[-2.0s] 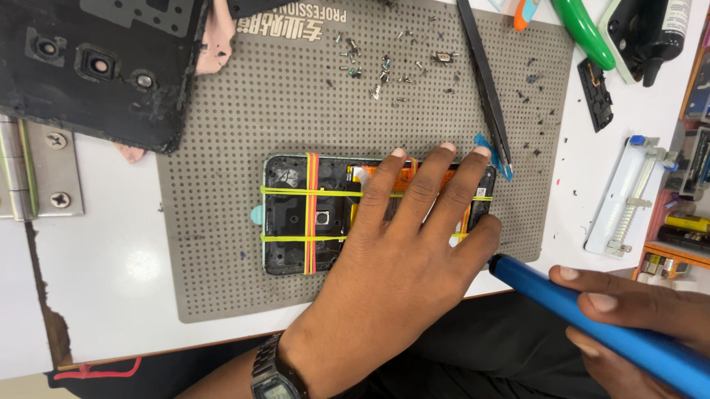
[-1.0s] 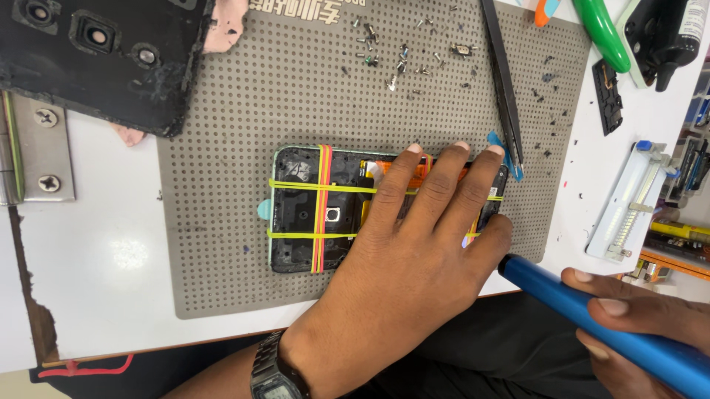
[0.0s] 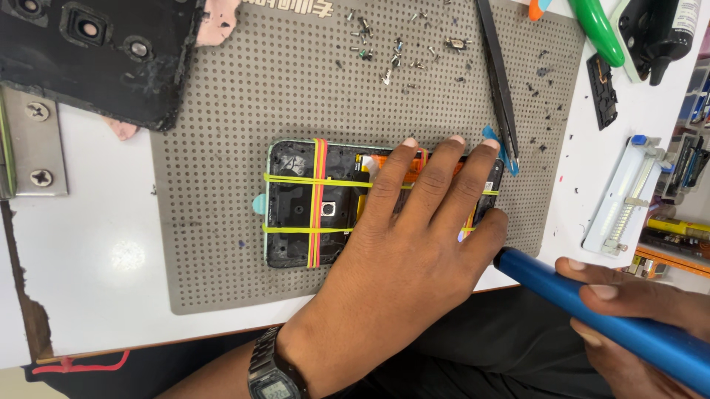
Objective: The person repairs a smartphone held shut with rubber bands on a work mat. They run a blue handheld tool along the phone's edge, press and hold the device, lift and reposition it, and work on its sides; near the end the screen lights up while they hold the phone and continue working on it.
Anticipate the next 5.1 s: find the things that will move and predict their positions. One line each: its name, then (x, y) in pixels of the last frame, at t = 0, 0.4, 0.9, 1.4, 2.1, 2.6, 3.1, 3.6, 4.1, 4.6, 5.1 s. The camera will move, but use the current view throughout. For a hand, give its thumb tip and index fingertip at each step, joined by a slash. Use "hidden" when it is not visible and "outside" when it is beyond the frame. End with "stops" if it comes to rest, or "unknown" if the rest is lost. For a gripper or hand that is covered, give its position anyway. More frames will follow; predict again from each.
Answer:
smartphone wrapped in rubber bands: (380, 205) (380, 205) (382, 204) (369, 201) (345, 168) (365, 180) (375, 183) (385, 188) (372, 196) (387, 203) (397, 211)
blue electric screwdriver: (608, 314) (609, 315) (613, 324) (600, 322) (551, 267) (537, 247) (504, 201) (566, 231) (702, 321) outside outside
left hand: (477, 243)/(474, 216) (475, 242)/(474, 217) (473, 242)/(475, 214) (471, 264)/(496, 220) (439, 230)/(437, 175) (454, 251)/(457, 203) (457, 237)/(475, 213) (467, 262)/(504, 219) (482, 269)/(494, 219) (492, 251)/(496, 234) (481, 217)/(445, 237)
right hand: (599, 317)/(592, 283) (600, 323)/(593, 291) (598, 327)/(593, 304) (561, 330)/(665, 321) (543, 289)/(577, 240) (523, 271)/(564, 259) (493, 200)/(514, 151) (555, 198)/(627, 117) (633, 307)/outside (702, 270)/outside outside

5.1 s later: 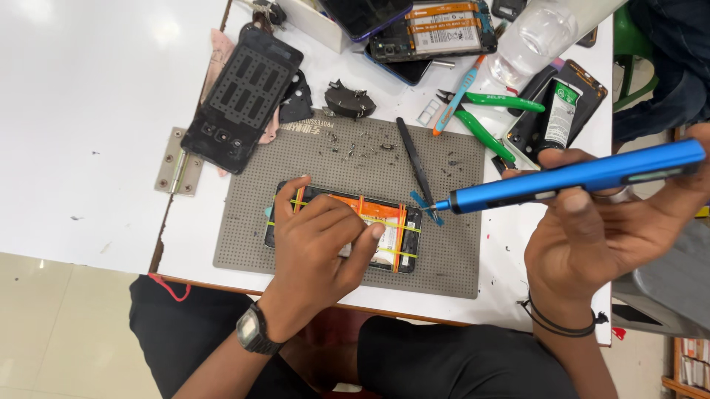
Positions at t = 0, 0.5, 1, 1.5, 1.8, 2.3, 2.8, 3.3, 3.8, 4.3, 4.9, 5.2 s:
blue electric screwdriver: (571, 180) (548, 165) (461, 174) (459, 181) (456, 185) (482, 165) (455, 127) (473, 198) (437, 182) (434, 177) (419, 201) (401, 213)
left hand: (379, 223)/(362, 237) (353, 216)/(327, 165) (363, 135)/(367, 122) (369, 160)/(367, 146) (370, 147)/(358, 143) (362, 106)/(347, 103) (321, 149)/(325, 144) (325, 144)/(339, 142) (327, 148)/(343, 143) (327, 156)/(341, 156) (301, 193)/(307, 187) (299, 199)/(307, 198)
right hand: (573, 188)/(697, 141) (539, 181)/(644, 141) (453, 183)/(511, 152) (462, 197)/(503, 171) (456, 200)/(499, 173) (476, 175)/(551, 141) (445, 128)/(568, 100) (443, 191)/(444, 156) (417, 184)/(429, 157) (415, 179)/(424, 156) (466, 193)/(404, 192) (430, 204)/(385, 203)

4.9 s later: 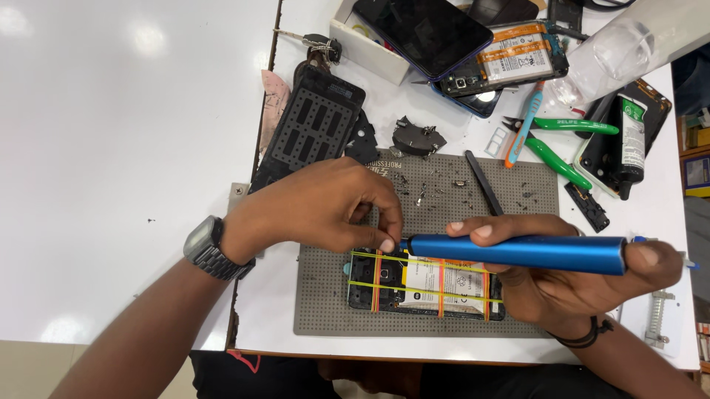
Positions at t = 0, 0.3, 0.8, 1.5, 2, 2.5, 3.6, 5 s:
blue electric screwdriver: (516, 250) (497, 264) (488, 260) (485, 256) (486, 258) (487, 257) (488, 256) (455, 241)
left hand: (387, 250)/(391, 242) (382, 255)/(389, 253) (379, 249)/(389, 252) (381, 254)/(391, 252) (383, 257)/(391, 253) (381, 257)/(389, 255) (381, 255)/(389, 254) (366, 299)/(394, 238)
right hand: (577, 244)/(495, 239) (537, 258)/(471, 250) (508, 268)/(468, 249) (484, 277)/(464, 247) (489, 276)/(462, 245) (545, 245)/(460, 248) (511, 260)/(464, 245) (445, 269)/(489, 219)

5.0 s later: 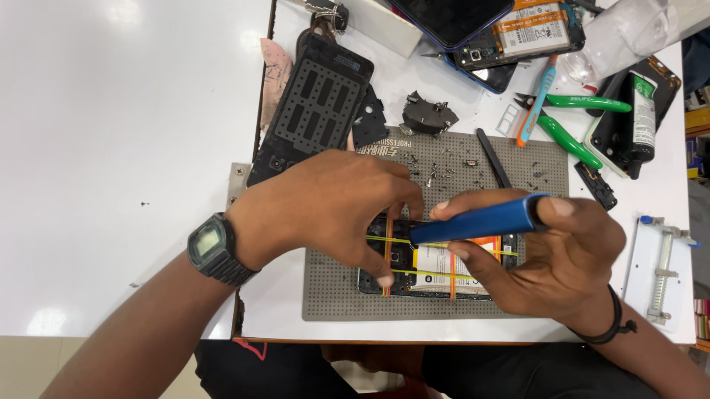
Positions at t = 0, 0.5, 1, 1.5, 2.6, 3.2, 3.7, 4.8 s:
blue electric screwdriver: (479, 222) (469, 231) (471, 229) (470, 233) (467, 240) (466, 237) (466, 239) (474, 244)
left hand: (379, 283)/(406, 220) (362, 298)/(401, 215) (364, 296)/(384, 233) stops
right hand: (464, 251)/(523, 197) (454, 258)/(495, 198) (457, 261)/(494, 204) (453, 259)/(491, 208) (452, 262)/(492, 211) (462, 258)/(490, 212) (463, 256)/(495, 208) (463, 261)/(495, 218)

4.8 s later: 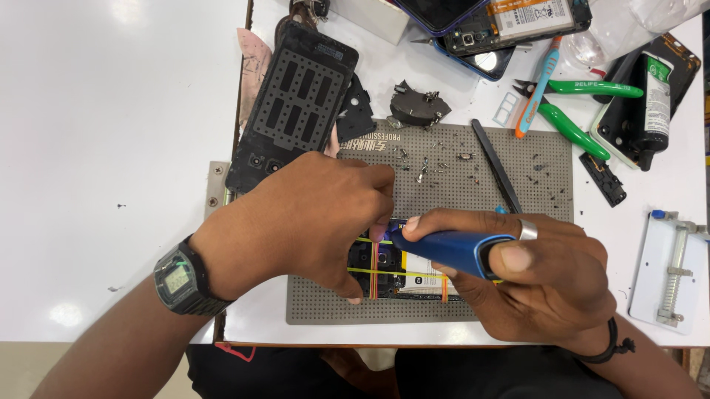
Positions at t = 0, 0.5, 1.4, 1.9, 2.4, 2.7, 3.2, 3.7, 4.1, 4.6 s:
smartphone wrapped in rubber bands: (428, 259) (426, 259) (426, 260) (426, 259) (426, 260) (425, 260) (428, 258) (434, 257) (442, 225) (476, 211)
blue electric screwdriver: (455, 249) (446, 241) (446, 244) (443, 246) (442, 243) (443, 242) (590, 222) (535, 186) (491, 202) (525, 144)
left hand: (349, 298)/(367, 236) (350, 298)/(367, 235) (349, 297)/(366, 233) (351, 299)/(364, 234) (349, 299)/(362, 233) (348, 298)/(365, 236) (342, 307)/(367, 195) (360, 300)/(355, 208) (399, 256)/(367, 175) (404, 180)/(386, 167)
right hand: (447, 265)/(472, 223) (432, 262)/(469, 219) (433, 264)/(477, 218) (434, 267)/(473, 220) (433, 267)/(475, 219) (431, 262)/(469, 213) (571, 221)/(629, 180) (523, 232)/(505, 178) (455, 288)/(441, 180) (536, 209)/(450, 155)

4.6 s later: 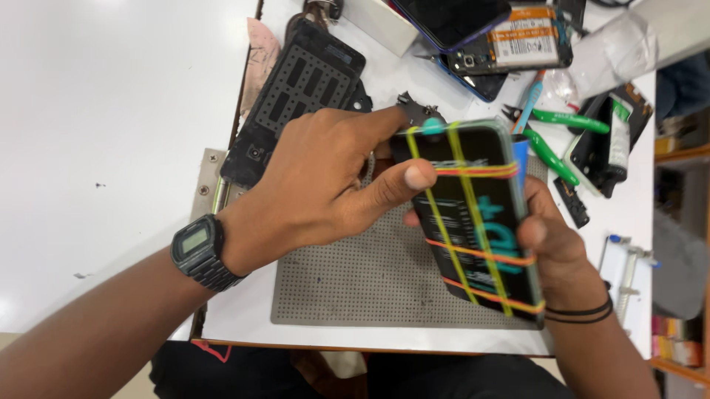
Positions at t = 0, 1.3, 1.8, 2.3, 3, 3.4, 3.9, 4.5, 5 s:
smartphone wrapped in rubber bands: (475, 219) (495, 221) (492, 215) (492, 217) (502, 195) (500, 197) (501, 199) (503, 201) (507, 204)
left hand: (424, 180)/(390, 171) (427, 168)/(430, 181) (450, 238)/(420, 161) (447, 223)/(423, 165) (452, 293)/(422, 113) (443, 295)/(421, 113) (442, 300)/(420, 116) (445, 314)/(423, 116) (444, 307)/(438, 117)
right hand: (531, 221)/(446, 166) (599, 213)/(463, 181) (586, 206)/(465, 177) (583, 210)/(487, 184) (582, 182)/(462, 150) (580, 195)/(470, 148) (580, 196)/(473, 167) (583, 200)/(490, 165) (591, 206)/(485, 160)

